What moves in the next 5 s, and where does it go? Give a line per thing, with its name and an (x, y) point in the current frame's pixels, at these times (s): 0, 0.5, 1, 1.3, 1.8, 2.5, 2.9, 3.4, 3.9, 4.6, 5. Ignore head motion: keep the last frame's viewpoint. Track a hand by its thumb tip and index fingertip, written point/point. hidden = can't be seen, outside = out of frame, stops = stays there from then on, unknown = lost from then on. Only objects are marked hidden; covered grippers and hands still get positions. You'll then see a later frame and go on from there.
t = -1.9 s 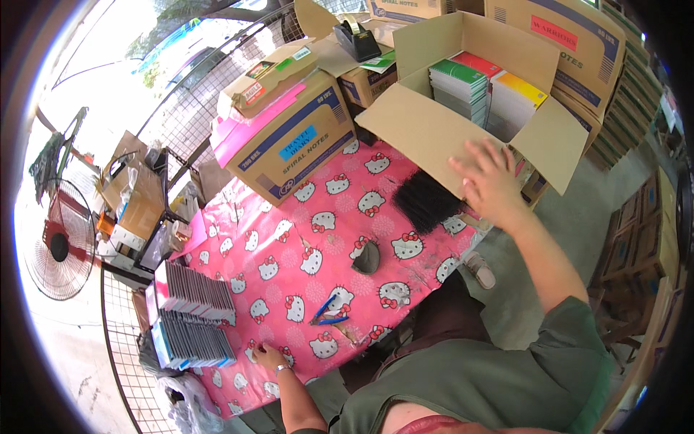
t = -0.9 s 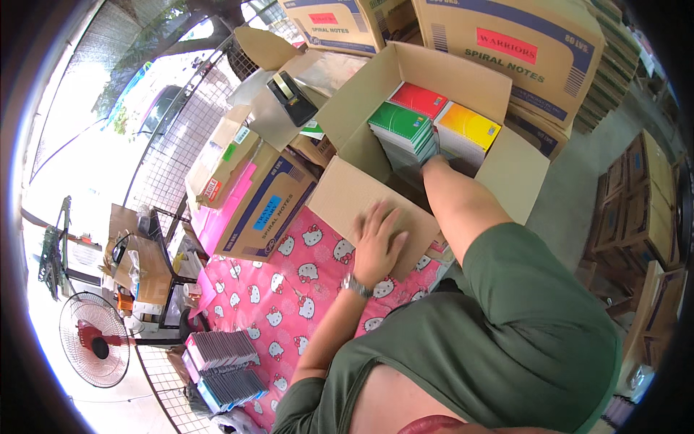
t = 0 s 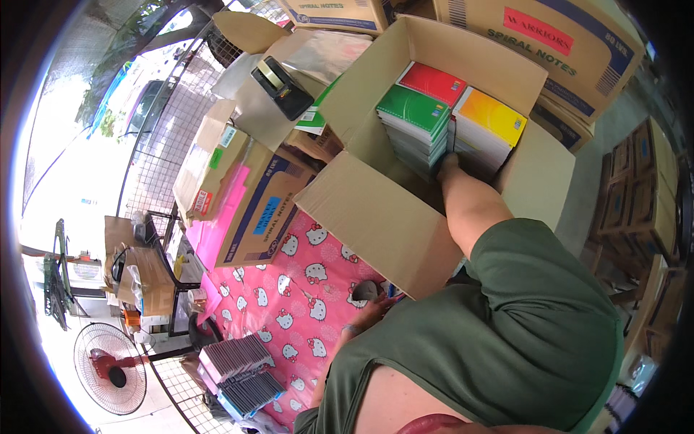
stack of green notebooks: (415, 126) (419, 125) (418, 124) (415, 125) (418, 124) (419, 122) (418, 125) (406, 103) (235, 243) (308, 359) (341, 358)
left hand: (386, 298)/(394, 295) (370, 140)/(376, 122) (411, 115)/(406, 103) (405, 112)/(401, 104) (403, 113)/(400, 103) (405, 113)/(405, 98) (403, 118)/(402, 103) (379, 75)/(378, 56) (61, 292)/(59, 178) (315, 377)/(294, 361) (347, 372)/(327, 365)
right hand: (435, 164)/(441, 166) (437, 157)/(442, 160) (438, 154)/(443, 159) (438, 154)/(442, 159) (437, 142)/(436, 150) (442, 143)/(429, 147) (442, 151)/(426, 154) (452, 112)/(429, 119) (334, 101)/(300, 115) (331, 298)/(320, 314) (351, 308)/(354, 321)

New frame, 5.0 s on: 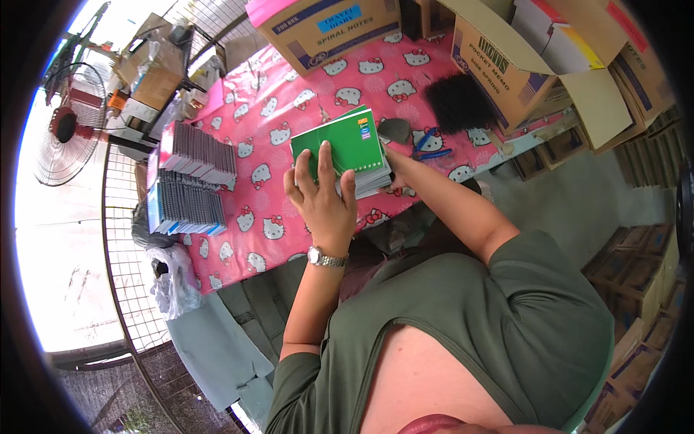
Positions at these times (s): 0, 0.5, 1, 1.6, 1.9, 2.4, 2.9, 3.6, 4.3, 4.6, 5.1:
green pocket notebook: hidden hidden (340, 136) (319, 133) (304, 135) (306, 132) (296, 138) (304, 146) (303, 146) (313, 146) (317, 140)
gray-green rubber pad: (395, 130) (395, 130) (395, 130) (395, 130) (395, 130) (395, 130) hidden hidden hidden (373, 78) (345, 95)
black spiral coil: hidden hidden hidden hidden (402, 110) (383, 104) (385, 106) (366, 118) (355, 112) (351, 109) (348, 105)
left hand: (345, 170)/(327, 145) (357, 157)/(327, 134) (358, 160)/(361, 139) (333, 119)/(333, 106) (335, 128)/(329, 113) (344, 119)/(329, 116) (348, 118)/(334, 116) (341, 133)/(336, 113) (352, 124)/(335, 105) (353, 127)/(328, 112) (356, 125)/(329, 104)
right hand: (367, 143)/(357, 165) (414, 80)/(413, 84) (436, 103)/(439, 101) (425, 98)/(418, 73) (383, 106)/(364, 92) (386, 113)/(365, 97) (387, 110)/(368, 102) (358, 114)/(346, 97) (377, 134)/(369, 127) (367, 68)/(348, 98) (351, 82)/(343, 90)

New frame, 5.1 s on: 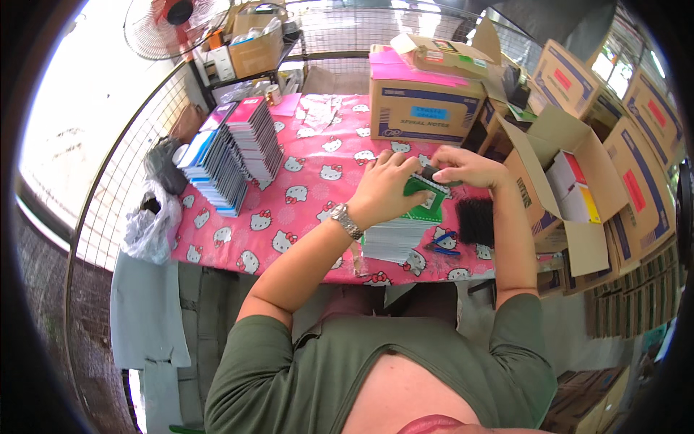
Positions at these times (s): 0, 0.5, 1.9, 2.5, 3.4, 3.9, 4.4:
green pocket notebook: (412, 191) (411, 191) (399, 173) (391, 168) (295, 234) stops
green pocket notebook: hidden hidden hidden hidden (465, 202) (453, 212) (434, 179)
blue-handled pliers: (440, 244) (440, 244) (463, 218) (396, 227) (436, 246) stops
gray-green rubber pad: (436, 174) (444, 158) hidden hidden hidden hidden hidden
black spiral coil: (427, 181) (419, 179) (397, 160) (395, 164) hidden hidden hidden
left hand: (425, 198)/(415, 173) (394, 180)/(390, 160) (379, 173)/(376, 166) (362, 191)/(370, 176) (377, 212)/(382, 204) (365, 190)/(368, 185) (431, 208)/(433, 175)
right hand: (447, 168)/(431, 170) (460, 144)/(427, 157) (457, 215)/(465, 205) (401, 223)/(387, 212) (460, 213)/(472, 203) (460, 209)/(468, 199) (437, 181)/(453, 165)

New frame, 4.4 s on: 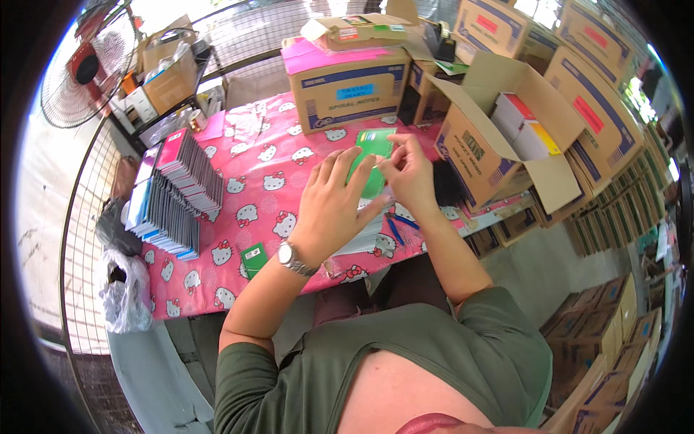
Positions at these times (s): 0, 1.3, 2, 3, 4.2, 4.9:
green pocket notebook: (373, 161) (348, 179) (334, 176) (335, 177) (350, 180) (346, 182)
gray-green rubber pad: hidden hidden hidden hidden (376, 154) (360, 142)
black spiral coil: hidden (410, 182) (390, 167) (412, 179) (361, 168) (349, 167)
left hand: (378, 193)/(370, 159) (352, 179)/(350, 165) (359, 175)/(354, 166) (362, 183)/(357, 172) (364, 182)/(346, 159) (334, 175)/(323, 159)
right hand: (377, 161)/(389, 139) (404, 188)/(400, 163) (385, 175)/(373, 159) (353, 199)/(356, 188) (401, 155)/(387, 142) (376, 147)/(359, 136)

